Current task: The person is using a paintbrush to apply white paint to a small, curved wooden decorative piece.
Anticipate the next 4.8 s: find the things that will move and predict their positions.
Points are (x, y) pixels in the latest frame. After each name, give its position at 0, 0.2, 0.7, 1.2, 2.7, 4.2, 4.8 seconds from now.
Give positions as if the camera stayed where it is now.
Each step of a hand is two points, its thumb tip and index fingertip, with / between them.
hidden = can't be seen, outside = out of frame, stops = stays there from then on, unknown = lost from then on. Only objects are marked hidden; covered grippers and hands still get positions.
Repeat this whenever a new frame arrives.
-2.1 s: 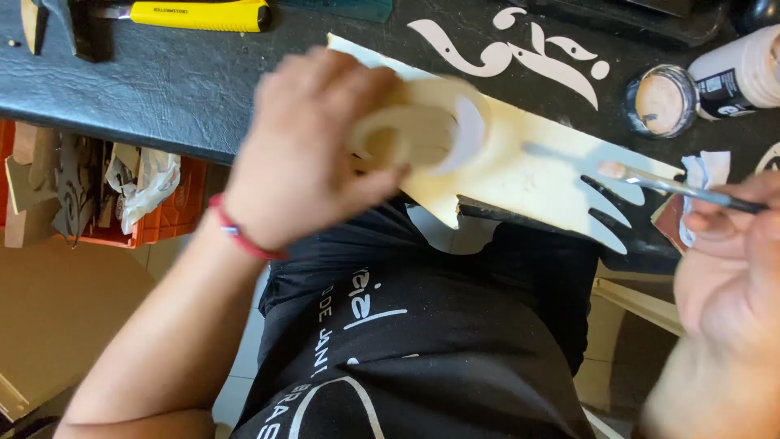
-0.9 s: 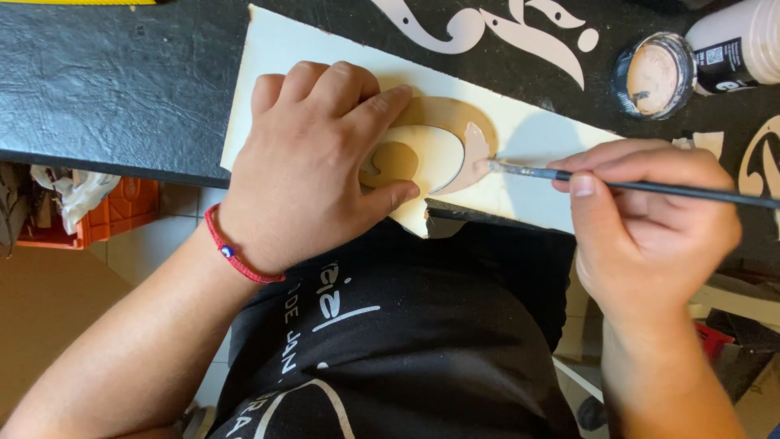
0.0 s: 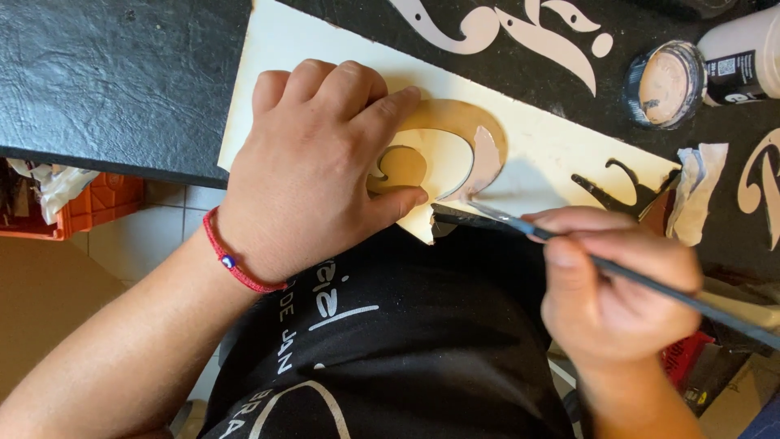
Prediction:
black-handled paintbrush: (622, 270) (626, 234) (613, 304) (625, 251) (612, 259) (590, 303) (599, 301)
right hand: (562, 244)/(589, 236) (584, 209)/(609, 212) (540, 251)/(551, 248) (556, 223)/(579, 216) (558, 226)/(587, 220) (532, 267)/(550, 269) (547, 272)/(574, 273)

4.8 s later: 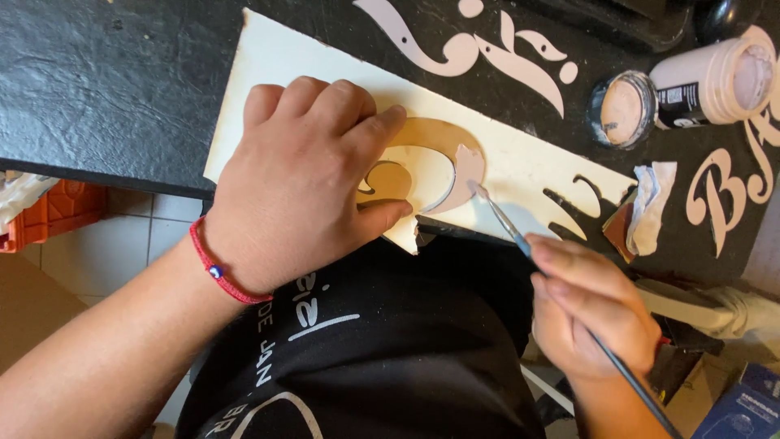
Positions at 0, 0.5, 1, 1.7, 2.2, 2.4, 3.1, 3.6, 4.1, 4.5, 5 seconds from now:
curved wooden swirl piece: (431, 135) (431, 135) (431, 148) (436, 163) (442, 171) (443, 166) (434, 160) (430, 160) (426, 160) stops
black-handled paintbrush: (573, 305) (583, 308) (628, 298) (648, 210) (661, 243) (653, 180) (646, 183) (629, 165) (632, 155) (632, 121) (610, 145)
left hand: (409, 219)/(396, 116) (408, 217)/(398, 114) (407, 226)/(401, 126) (393, 230)/(414, 138) (389, 229)/(421, 134) (388, 221)/(419, 127) (385, 221)/(417, 129) (384, 219)/(416, 132) stops
right hand: (526, 279)/(551, 279) (540, 277)/(564, 280) (589, 288)/(636, 278) (609, 190)/(629, 188) (624, 226)/(649, 226) (587, 173)/(605, 171) (612, 169)/(630, 170) (590, 170)/(613, 156) (600, 159)/(616, 138) (593, 99)/(619, 102) (535, 144)/(568, 137)

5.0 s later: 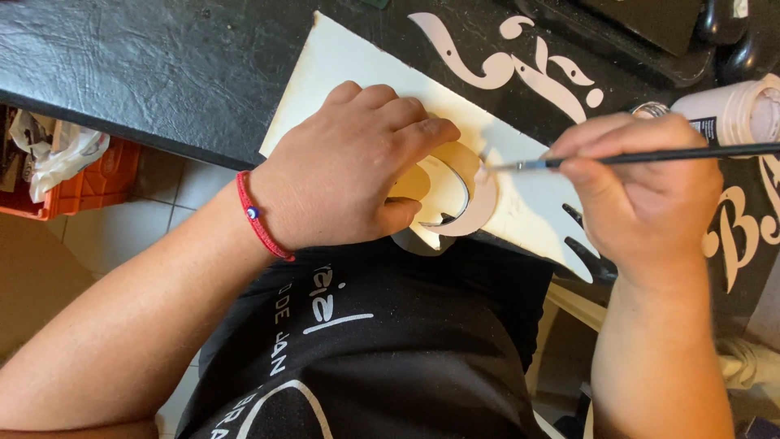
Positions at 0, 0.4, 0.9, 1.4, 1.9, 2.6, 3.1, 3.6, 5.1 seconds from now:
black-handled paintbrush: (634, 157) (632, 184) (612, 224) (622, 304) (634, 196) (580, 252) (561, 252) (587, 259) (636, 214)
right hand: (564, 153)/(595, 148) (551, 194)/(577, 182) (573, 222)/(596, 196) (537, 285)/(564, 271) (551, 178)/(579, 164) (533, 229)/(551, 232) (524, 241)/(536, 246) (541, 241)/(558, 249) (564, 209)/(563, 214)

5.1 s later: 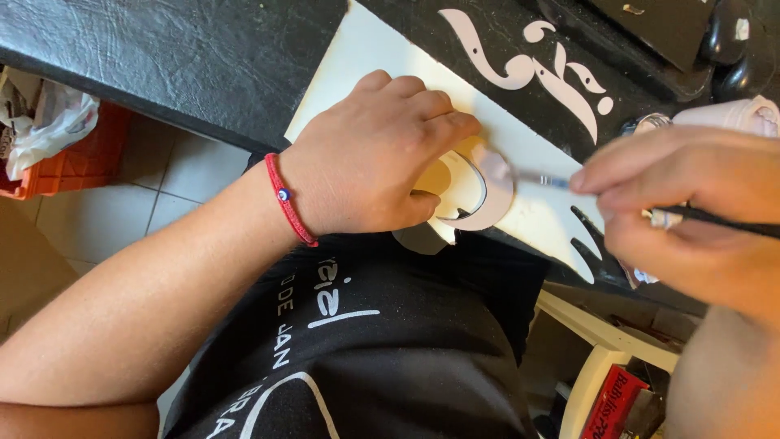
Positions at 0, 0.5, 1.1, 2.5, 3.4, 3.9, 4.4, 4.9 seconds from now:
black-handled paintbrush: (670, 210) (656, 203) (668, 203) (678, 106) (670, 145) (660, 140) (655, 127) (716, 111)
left hand: (433, 205)/(475, 129) (435, 205)/(468, 137) (442, 219)/(481, 140) (443, 218)/(473, 134) (442, 218)/(473, 134) (442, 220)/(473, 132) (442, 219)/(472, 133) (443, 213)/(475, 135)
right hand: (597, 203)/(598, 208) (577, 178)/(581, 197) (632, 196)/(644, 185) (629, 106)/(626, 102) (592, 166)/(588, 166) (586, 162)/(590, 159) (576, 154)/(581, 149) outside/(727, 95)

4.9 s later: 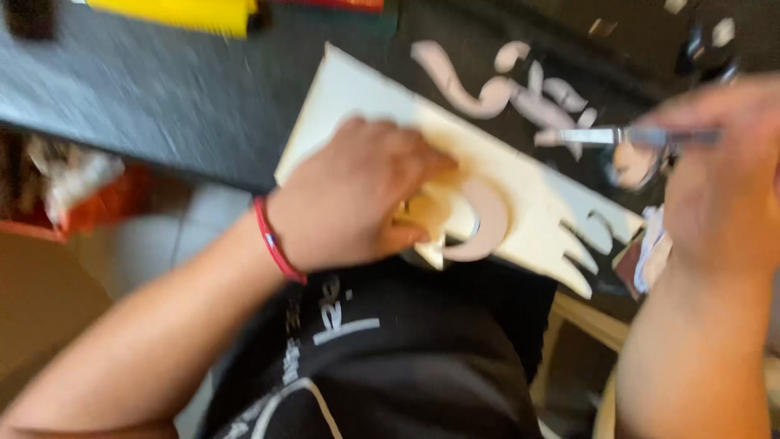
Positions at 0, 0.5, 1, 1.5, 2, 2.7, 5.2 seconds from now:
curved wooden swirl piece: (473, 195) (509, 219) outside outside outside (596, 424) (459, 289)
black-handled paintbrush: (676, 135) outside outside outside outside outside outside
left hand: (427, 242)/(451, 169) (452, 263)/(471, 143) outside outside outside outside/(547, 376) (426, 283)/(371, 226)
right hand: (761, 124)/(690, 118) outside (683, 425)/outside outside outside (682, 412)/(726, 433) outside

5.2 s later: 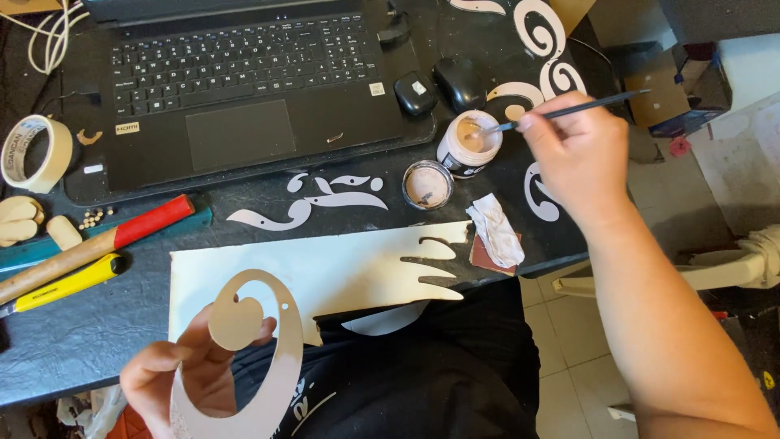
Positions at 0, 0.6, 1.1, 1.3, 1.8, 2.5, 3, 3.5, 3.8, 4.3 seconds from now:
curved wooden swirl piece: (274, 360) (292, 372) (296, 373) (320, 382) outside outside outside outside outside outside
black-handled paintbrush: (563, 112) (556, 119) (604, 111) (598, 154) (530, 381) outside outside outside outside outside
left hand: (223, 373)/(177, 355) (227, 389)/(205, 363) (236, 372)/(215, 358) outside/(256, 354) outside outside outside outside outside outside
right hand: (525, 115)/(532, 115) (520, 120)/(529, 125) (580, 101)/(583, 108) (614, 145)/(618, 152) (561, 397)/(553, 368) outside outside outside outside outside

